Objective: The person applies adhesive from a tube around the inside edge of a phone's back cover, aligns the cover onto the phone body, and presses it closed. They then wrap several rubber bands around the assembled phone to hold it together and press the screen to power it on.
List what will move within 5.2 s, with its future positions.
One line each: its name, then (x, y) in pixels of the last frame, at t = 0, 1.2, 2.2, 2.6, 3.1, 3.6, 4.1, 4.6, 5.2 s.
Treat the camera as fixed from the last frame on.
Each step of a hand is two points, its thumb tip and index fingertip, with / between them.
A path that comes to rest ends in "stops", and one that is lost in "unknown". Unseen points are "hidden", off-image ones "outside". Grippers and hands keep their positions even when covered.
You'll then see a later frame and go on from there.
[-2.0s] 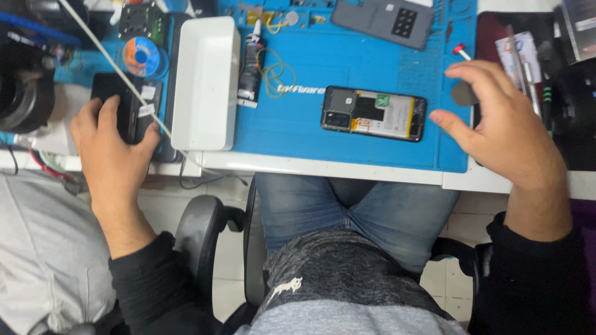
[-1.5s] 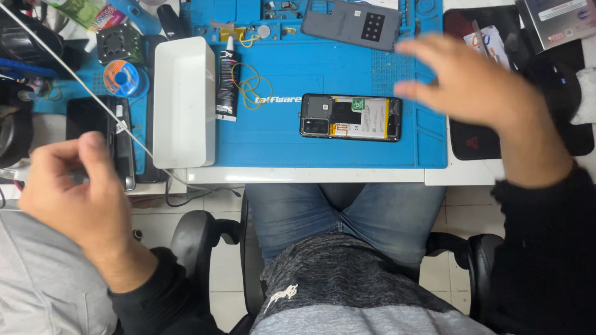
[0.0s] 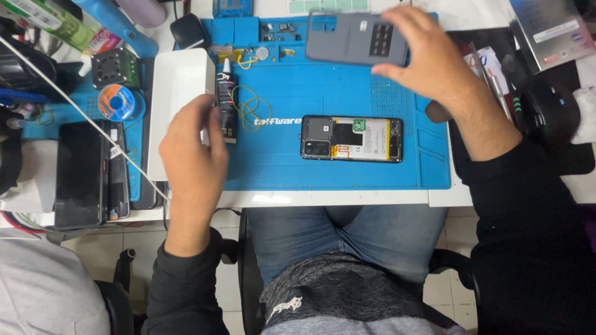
black phone back cover: (356, 39) hidden (391, 61) (433, 62) (394, 63) (411, 70) (411, 70) (395, 54) (405, 51)
left hand: (216, 114)/(212, 100) (272, 47)/(235, 20) (334, 147)/(331, 106) (348, 168)/(343, 136) (314, 135)/(303, 110) (324, 133)/(302, 104) (320, 141)/(309, 106) (318, 141)/(304, 104) (290, 124)/(279, 106)

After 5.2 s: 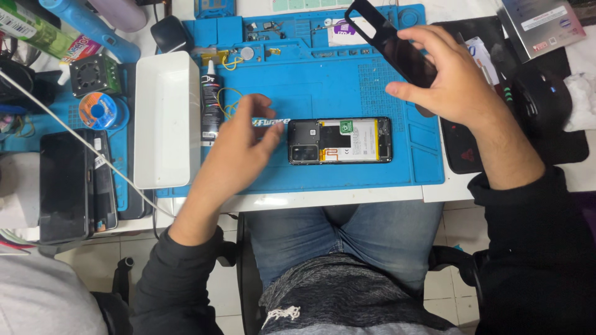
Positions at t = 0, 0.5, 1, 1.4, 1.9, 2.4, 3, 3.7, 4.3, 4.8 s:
black phone back cover: (391, 45) (378, 74) (372, 89) (369, 100) (342, 133) (339, 138) (336, 140) (337, 141) (332, 141) (338, 140)
phone body: (340, 140) (340, 140) (340, 140) (340, 140) (342, 159) (343, 145) (341, 146) (341, 145) (333, 144) (339, 142)
left hand: (278, 125)/(266, 107) (253, 114)/(247, 133) (244, 110)/(246, 110) (252, 117)/(241, 99) (299, 168)/(292, 108) (298, 168)/(295, 119) (292, 170)/(295, 123) (296, 166)/(300, 142) (320, 164)/(313, 135) (323, 161)/(321, 127)
right hand: (390, 91)/(401, 34) (383, 141)/(395, 65) (381, 137)/(387, 87) (383, 141)/(381, 103) (360, 169)/(350, 140) (362, 171)/(348, 143) (358, 175)/(344, 147) (358, 175)/(345, 147) (331, 164)/(320, 132) (332, 166)/(328, 115)

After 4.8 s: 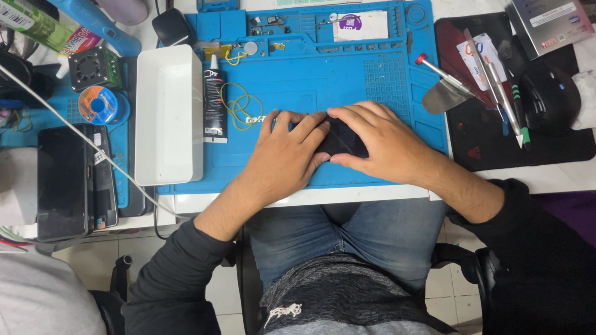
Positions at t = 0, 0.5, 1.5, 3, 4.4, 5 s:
left hand: (327, 158)/(326, 123) (315, 162)/(321, 126) (300, 164)/(295, 150) (337, 188)/(344, 156) (303, 155)/(321, 136) (301, 142)/(297, 112)
right hand: (336, 163)/(332, 112) (366, 165)/(365, 105) (390, 161)/(396, 122) (371, 194)/(349, 162) (378, 158)/(379, 161) (367, 161)/(371, 116)

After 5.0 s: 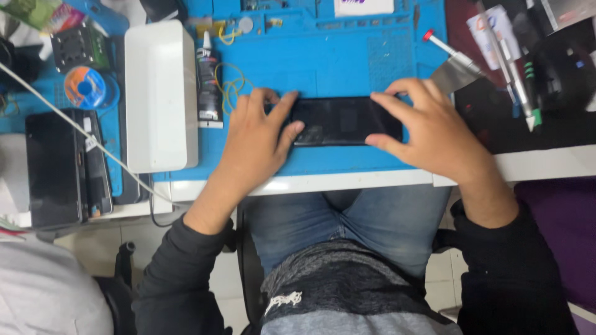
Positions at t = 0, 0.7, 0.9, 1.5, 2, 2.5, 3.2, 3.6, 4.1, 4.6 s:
black phone back cover: (346, 121) (346, 121) (345, 122) (345, 121) (345, 121) (359, 123) (347, 122) stops
phone body: (346, 123) (346, 122) (345, 124) (345, 122) (345, 123) (359, 124) (347, 123) stops
left hand: (300, 125)/(296, 94) (307, 149)/(291, 102) (304, 151)/(289, 103) (307, 147)/(292, 122) (298, 148)/(291, 139) (344, 146)/(347, 105) (315, 149)/(308, 93) (302, 148)/(282, 92) (299, 148)/(290, 133) (294, 153)/(301, 133)
right hand: (369, 145)/(375, 98) (373, 149)/(388, 95) (382, 153)/(394, 97) (381, 149)/(401, 125) (391, 149)/(397, 140) (361, 151)/(354, 95) (391, 155)/(389, 92) (393, 150)/(399, 96) (392, 149)/(399, 135) (380, 150)/(352, 143)

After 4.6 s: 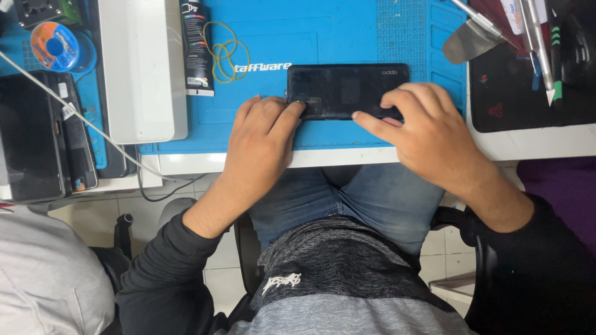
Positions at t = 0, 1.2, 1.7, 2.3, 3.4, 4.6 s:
black phone back cover: (347, 91) (344, 106) (344, 106) (374, 71) outside (469, 100)
phone body: (347, 93) (344, 110) (344, 110) (378, 73) outside (474, 116)
yellow rubber band: (233, 57) (235, 58) hidden hidden (397, 58) (362, 124)
left hand: (292, 125)/(299, 104) (213, 78)/(194, 78) (300, 115)/(313, 72) (324, 114)/(347, 62) (325, 64)/(363, 12) (369, 173)/(369, 84)
right hand: (384, 124)/(355, 116) (244, 69)/(250, 62) (358, 68)/(347, 32) (394, 112)/(397, 29) outside (433, 60)/outside

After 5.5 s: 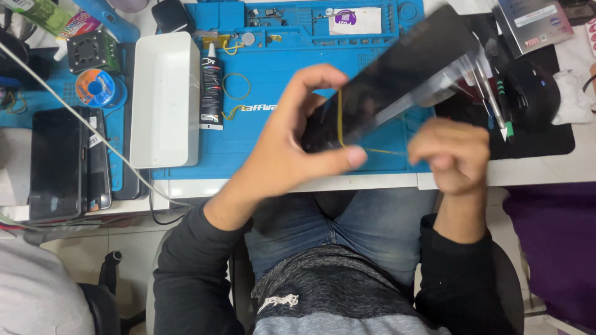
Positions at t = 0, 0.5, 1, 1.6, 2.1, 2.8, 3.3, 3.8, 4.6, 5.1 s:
black phone back cover: (391, 86) (346, 58) (349, 111) (359, 90) (371, 108) (366, 103) (357, 158) (334, 135) (353, 112) (350, 115)
phone body: (391, 89) (349, 61) (349, 113) (361, 93) (373, 111) (371, 108) (361, 159) (334, 137) (353, 114) (350, 117)
yellow rubber band: (343, 126) (375, 110) (349, 116) (338, 120) (351, 124) (338, 135) (316, 163) (329, 135) (345, 115) (343, 119)
left hand: (355, 161)/(341, 84) (295, 120)/(331, 88) (334, 152)/(335, 108) (336, 151)/(327, 89) (351, 171)/(341, 99) (336, 178)/(339, 98) (304, 205)/(358, 130) (301, 175)/(320, 103) (321, 160)/(323, 85) (321, 160)/(319, 87)
right hand: (447, 158)/(418, 151) (565, 165)/(465, 119) (431, 142)/(364, 117) (371, 162)/(367, 150) (378, 159)/(375, 152) (429, 165)/(409, 149) (510, 104)/(385, 121) (422, 174)/(398, 87) (399, 125)/(434, 74) (391, 142)/(433, 85)

